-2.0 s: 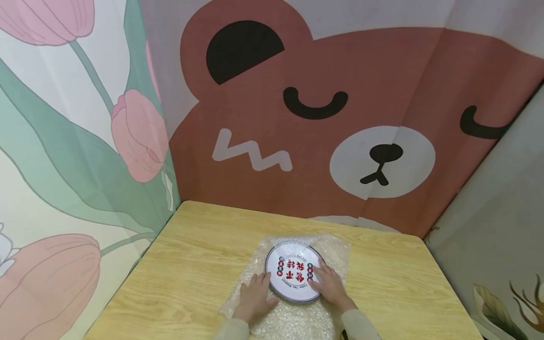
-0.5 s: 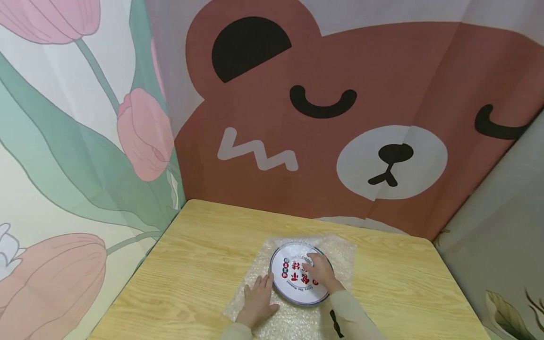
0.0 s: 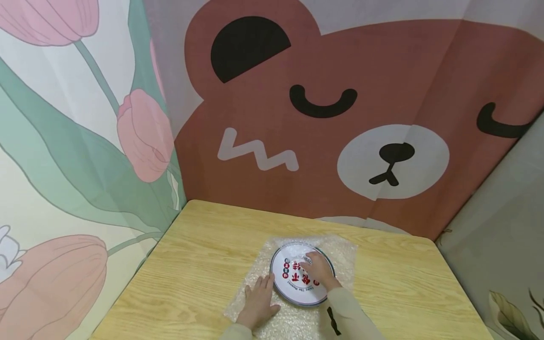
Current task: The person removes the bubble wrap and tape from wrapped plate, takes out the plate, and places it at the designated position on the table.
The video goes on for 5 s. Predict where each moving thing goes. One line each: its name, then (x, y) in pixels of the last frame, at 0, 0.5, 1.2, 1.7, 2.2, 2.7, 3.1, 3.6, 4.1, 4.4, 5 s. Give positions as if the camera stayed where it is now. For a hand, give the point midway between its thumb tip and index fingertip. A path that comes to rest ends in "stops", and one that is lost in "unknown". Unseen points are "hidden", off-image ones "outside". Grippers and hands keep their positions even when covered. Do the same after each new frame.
right hand: (306, 260) (304, 256) (299, 258) (296, 258) (294, 260) (293, 262) (294, 263) stops

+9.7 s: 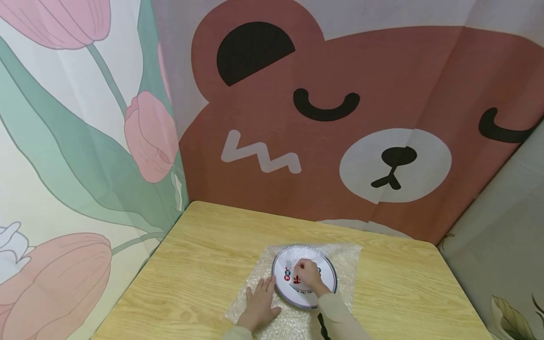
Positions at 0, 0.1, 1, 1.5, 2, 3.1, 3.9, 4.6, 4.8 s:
right hand: (299, 270) (299, 271) (299, 270) (299, 270) (300, 270) (302, 267) (303, 264) (308, 256) (308, 257)

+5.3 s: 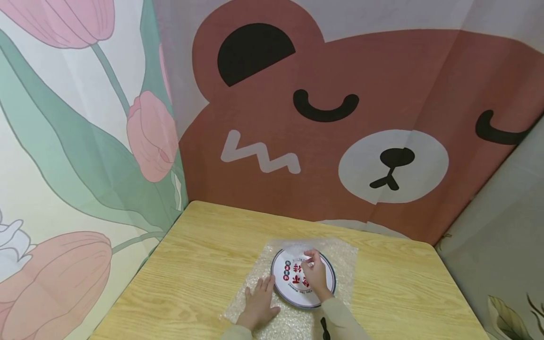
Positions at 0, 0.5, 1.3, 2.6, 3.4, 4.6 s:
right hand: (306, 258) (300, 254) (308, 244) (331, 259) (336, 267) (331, 272)

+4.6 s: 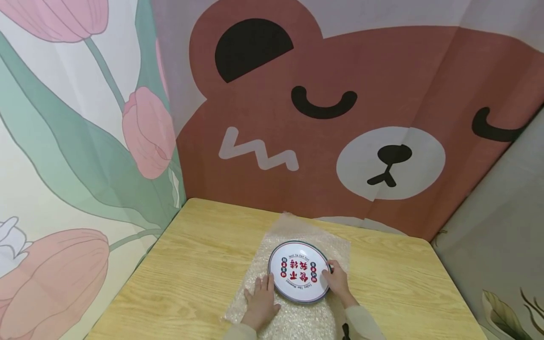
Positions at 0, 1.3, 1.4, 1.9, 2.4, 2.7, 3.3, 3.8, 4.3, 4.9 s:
white plate with red lettering: (300, 272) (299, 272) (299, 271) (299, 271) (299, 271) (299, 271) (302, 269) (306, 267) (310, 267) (317, 268)
right hand: (329, 268) (328, 270) (328, 269) (329, 268) (329, 267) (329, 268) (332, 268) (336, 267) (340, 267) (347, 269)

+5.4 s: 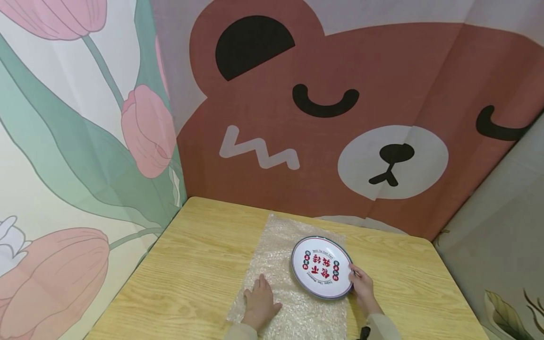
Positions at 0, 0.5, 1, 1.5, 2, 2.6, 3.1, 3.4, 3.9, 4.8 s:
white plate with red lettering: (323, 268) (329, 268) (336, 269) (342, 271) (349, 271) (357, 273) (362, 274) (364, 274) stops
right hand: (353, 271) (360, 274) (366, 275) (372, 277) (381, 281) (387, 283) (392, 285) (394, 287) stops

